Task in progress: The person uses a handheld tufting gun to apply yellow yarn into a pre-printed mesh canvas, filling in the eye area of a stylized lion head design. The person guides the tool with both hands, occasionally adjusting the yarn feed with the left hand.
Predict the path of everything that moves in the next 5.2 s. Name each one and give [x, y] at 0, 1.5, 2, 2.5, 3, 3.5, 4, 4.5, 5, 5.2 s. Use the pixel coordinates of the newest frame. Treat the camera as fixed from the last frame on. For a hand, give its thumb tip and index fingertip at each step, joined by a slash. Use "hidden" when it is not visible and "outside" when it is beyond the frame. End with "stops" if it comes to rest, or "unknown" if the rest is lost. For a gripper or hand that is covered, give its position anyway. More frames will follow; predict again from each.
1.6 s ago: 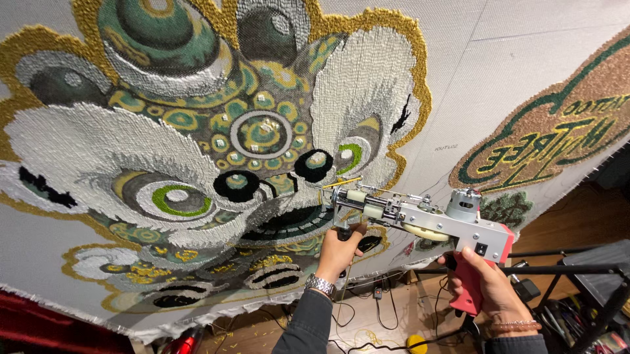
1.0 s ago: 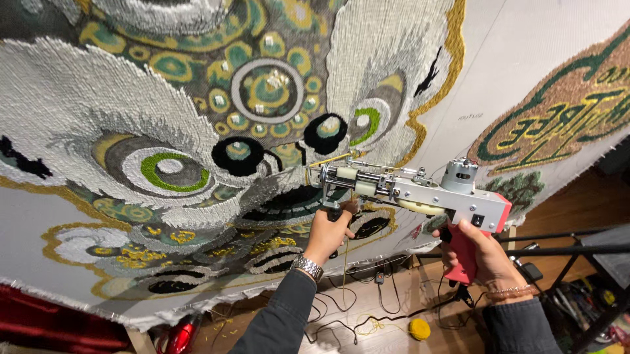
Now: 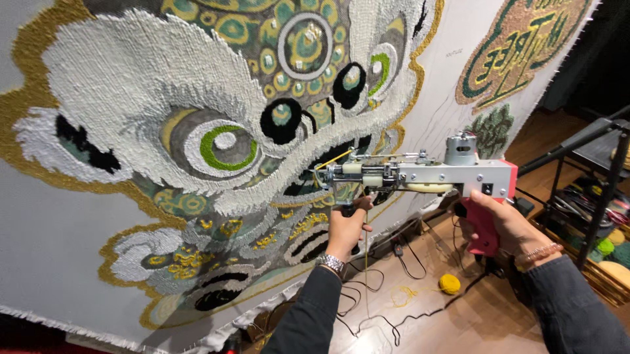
grey and pink tufting gun: [438, 176] [437, 221] [431, 203] [431, 201] [432, 201] [426, 197] [386, 194] [378, 200] stops
left hand: [365, 204]/[369, 201] [359, 215]/[358, 219] [353, 203]/[351, 210] [357, 201]/[352, 206] [358, 198]/[349, 203] [358, 194]/[352, 202] [328, 180]/[315, 184] [312, 172]/[302, 177] [313, 171]/[304, 170] [313, 171]/[306, 172]
right hand: [474, 192]/[461, 204] [452, 253]/[442, 253] [446, 235]/[440, 234] [447, 234]/[441, 232] [445, 232]/[439, 229] [434, 231]/[432, 231] [382, 226]/[387, 228] [367, 235]/[370, 248] stops

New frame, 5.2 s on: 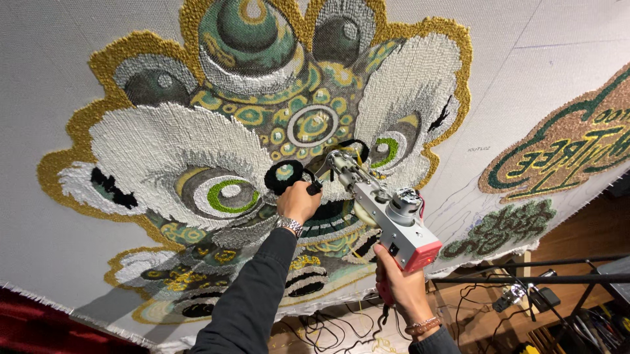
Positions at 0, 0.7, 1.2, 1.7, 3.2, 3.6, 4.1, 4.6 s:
grey and pink tufting gun: [387, 217] [426, 232] [434, 235] [424, 232] [394, 219] [401, 221] [436, 234] [436, 234]
left hand: [321, 191]/[313, 192] [371, 209]/[368, 212] [370, 215]/[371, 215] [362, 218]/[363, 220] [340, 191]/[332, 205] [345, 195]/[338, 206] [373, 212]/[375, 214] [372, 216]/[373, 219]
right hand: [379, 249]/[382, 261] [430, 267]/[431, 276] [442, 272]/[428, 269] [433, 267]/[413, 263] [390, 250]/[384, 256] [399, 251]/[398, 258] [445, 272]/[436, 268] [447, 271]/[425, 266]

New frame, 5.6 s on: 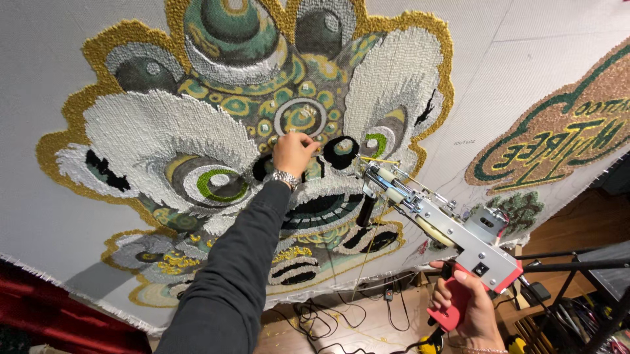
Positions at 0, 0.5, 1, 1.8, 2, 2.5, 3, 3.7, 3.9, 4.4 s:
grey and pink tufting gun: [453, 231] [442, 227] [435, 226] [433, 228] [433, 232] [428, 238] [424, 241] [371, 226] stops
left hand: [319, 143]/[312, 146] [313, 146]/[310, 146] [313, 169]/[313, 145] [368, 216]/[356, 206] [365, 216]/[365, 208] [352, 228]/[353, 230] [347, 231]/[344, 231] [312, 222]/[310, 217] stops
right hand: [460, 274]/[434, 264] [449, 270]/[424, 261] [443, 268]/[419, 261] [450, 271]/[419, 266] [450, 273]/[419, 270] [450, 276]/[418, 277] [443, 278]/[412, 278] [375, 261]/[361, 259] stops

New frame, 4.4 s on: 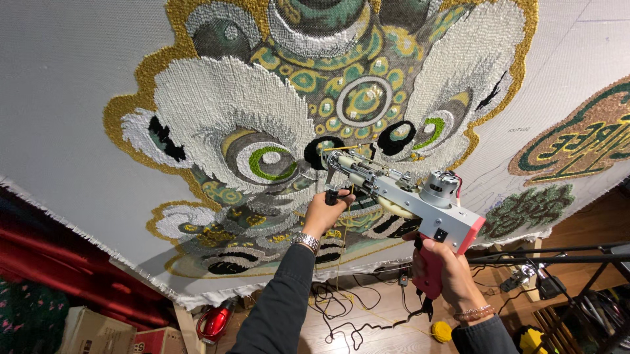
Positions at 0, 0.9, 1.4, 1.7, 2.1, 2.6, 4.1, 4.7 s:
grey and pink tufting gun: [417, 207] [391, 197] [370, 188] [371, 191] [370, 191] [373, 193] [421, 197] [418, 195]
left hand: [353, 198]/[348, 196] [343, 185]/[336, 196] [326, 171]/[314, 186] [325, 168]/[317, 183] [325, 167]/[317, 184] [327, 166]/[320, 181] [354, 194]/[355, 196] [350, 196]/[352, 198]
right hand: [428, 241]/[409, 239] [399, 232]/[391, 230] [378, 225]/[384, 216] [377, 229]/[381, 230] [375, 227]/[377, 229] [379, 229]/[379, 229] [440, 230]/[412, 231] [436, 228]/[409, 230]

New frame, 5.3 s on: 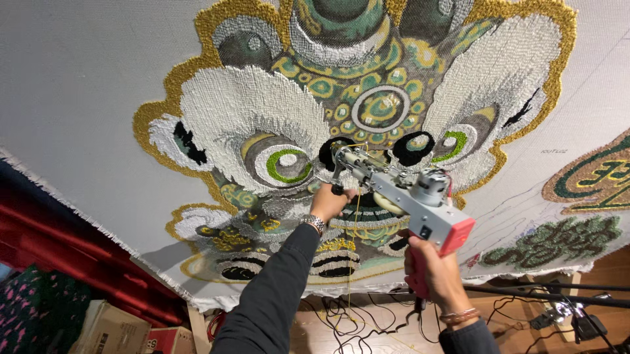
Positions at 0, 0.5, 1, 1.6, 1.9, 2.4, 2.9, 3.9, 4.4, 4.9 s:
grey and pink tufting gun: [406, 202] [384, 211] [390, 212] [381, 214] [379, 212] [376, 211] [375, 210] [397, 216] [460, 222] [450, 230]
left hand: [351, 192]/[352, 196] [327, 181]/[315, 187] [329, 177]/[319, 186] [335, 177]/[322, 189] [334, 177]/[323, 190] [335, 178]/[324, 190] [335, 178]/[324, 190] [350, 186]/[345, 184] [386, 204]/[384, 209] [379, 213]/[382, 214]
right hand: [414, 239]/[411, 243] [382, 244]/[381, 252] [385, 245]/[382, 251] [380, 256]/[388, 238] [379, 253]/[387, 235] [375, 256]/[380, 241] [374, 255]/[380, 242] [391, 262]/[398, 251] [478, 268]/[445, 256] [467, 275]/[437, 264]

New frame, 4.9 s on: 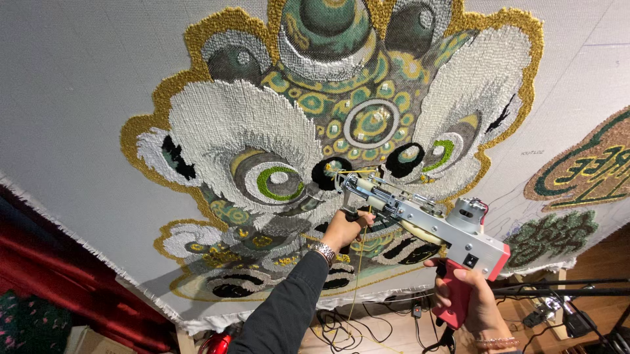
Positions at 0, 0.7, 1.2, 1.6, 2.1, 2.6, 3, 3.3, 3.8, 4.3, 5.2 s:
grey and pink tufting gun: [440, 229] [427, 218] [393, 210] [385, 212] [394, 214] [444, 222] [436, 222] [431, 220] [428, 214] [387, 196] [381, 205]
left hand: [371, 217]/[374, 217] [361, 213]/[362, 215] [351, 196]/[349, 196] [345, 189]/[344, 194] [349, 192]/[350, 195] [373, 208]/[374, 211] [370, 211]/[372, 212] [367, 212]/[369, 215] [366, 207]/[366, 210] [343, 184]/[339, 193] [342, 185]/[336, 196]
right hand: [459, 272]/[430, 263] [442, 260]/[414, 254] [401, 251]/[393, 246] [392, 252]/[392, 254] [403, 256]/[397, 253] [465, 265]/[431, 256] [455, 265]/[426, 257] [450, 263]/[422, 256] [442, 254]/[418, 248] [395, 236]/[392, 230] [399, 250]/[406, 244]

